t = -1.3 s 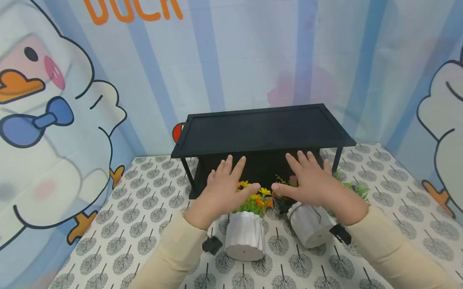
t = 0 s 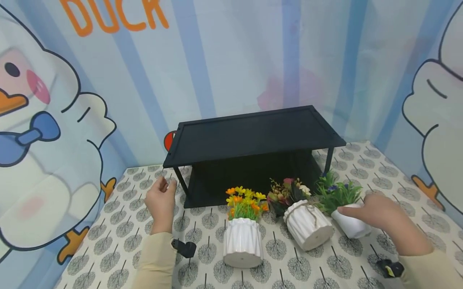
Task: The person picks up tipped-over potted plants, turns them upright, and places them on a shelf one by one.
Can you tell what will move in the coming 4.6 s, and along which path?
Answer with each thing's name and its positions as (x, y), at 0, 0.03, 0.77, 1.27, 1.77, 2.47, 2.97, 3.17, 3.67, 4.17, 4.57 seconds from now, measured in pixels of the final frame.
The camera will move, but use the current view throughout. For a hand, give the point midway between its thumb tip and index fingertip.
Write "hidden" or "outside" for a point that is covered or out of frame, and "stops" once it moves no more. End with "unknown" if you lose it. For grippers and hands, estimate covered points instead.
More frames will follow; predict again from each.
purple flowers in smooth white pot: (344, 209) (344, 209) (343, 205) (341, 204) (343, 201) (347, 196) (348, 199) (348, 200) (347, 204) (352, 210) (350, 210)
left hand: (173, 175) (173, 174) (182, 174) stops
right hand: (342, 202) (342, 204) (342, 214) (342, 214) unknown

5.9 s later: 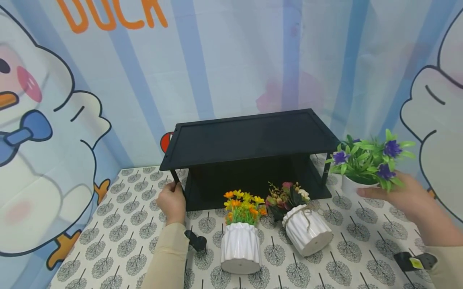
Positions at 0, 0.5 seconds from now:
purple flowers in smooth white pot: (364, 169) (349, 138)
right hand: (353, 174) (340, 149)

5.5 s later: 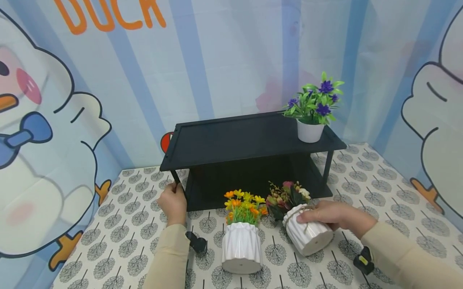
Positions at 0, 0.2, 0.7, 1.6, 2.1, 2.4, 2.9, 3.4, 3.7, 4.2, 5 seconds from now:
roses in white pot with twine: (300, 218) (300, 218) (302, 212) (293, 210) (294, 215) (293, 215) (300, 216) (302, 217) (302, 217) (302, 216) (301, 197)
right hand: (298, 216) (298, 216) (302, 216) (295, 209) (292, 213) (292, 215) (295, 218) (295, 216) (294, 215) (293, 216) (293, 197)

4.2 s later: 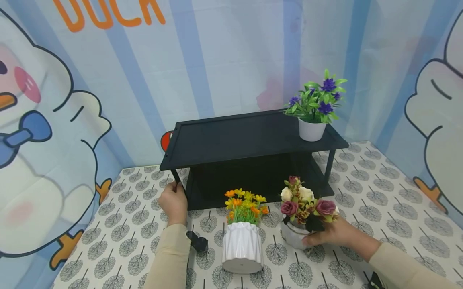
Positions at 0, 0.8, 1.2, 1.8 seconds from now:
roses in white pot with twine: (303, 216) (302, 197) (300, 170) (287, 137)
right hand: (295, 215) (295, 197) (293, 173) (284, 146)

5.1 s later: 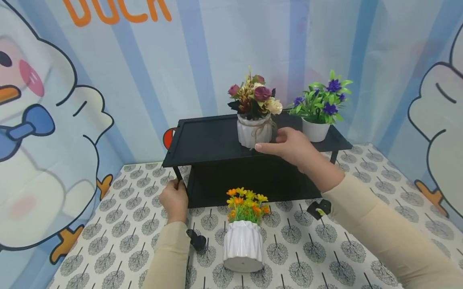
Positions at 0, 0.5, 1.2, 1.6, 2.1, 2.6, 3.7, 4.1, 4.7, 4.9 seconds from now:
yellow and orange flowers in ribbed white pot: (244, 230) (244, 230) (244, 229) (244, 230) (244, 229) (249, 222) (246, 219) (245, 223) (253, 229) (253, 229)
right hand: (265, 139) (258, 190) (249, 233) (243, 235) (243, 236) (250, 231) (253, 221) (253, 225) (253, 232) (253, 232)

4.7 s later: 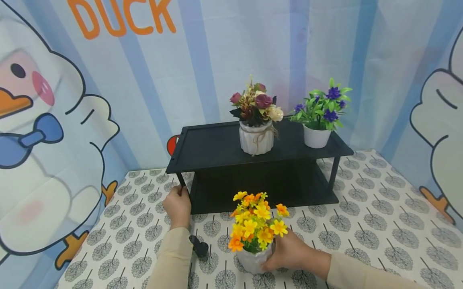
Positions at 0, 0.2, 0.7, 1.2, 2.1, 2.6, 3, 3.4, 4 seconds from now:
yellow and orange flowers in ribbed white pot: (255, 235) (256, 235) (257, 236) (256, 235) (246, 206) (231, 166) (214, 138) (212, 124) (212, 121)
right hand: (256, 238) (256, 238) (257, 238) (255, 236) (246, 212) (233, 174) (220, 149) (216, 135) (215, 130)

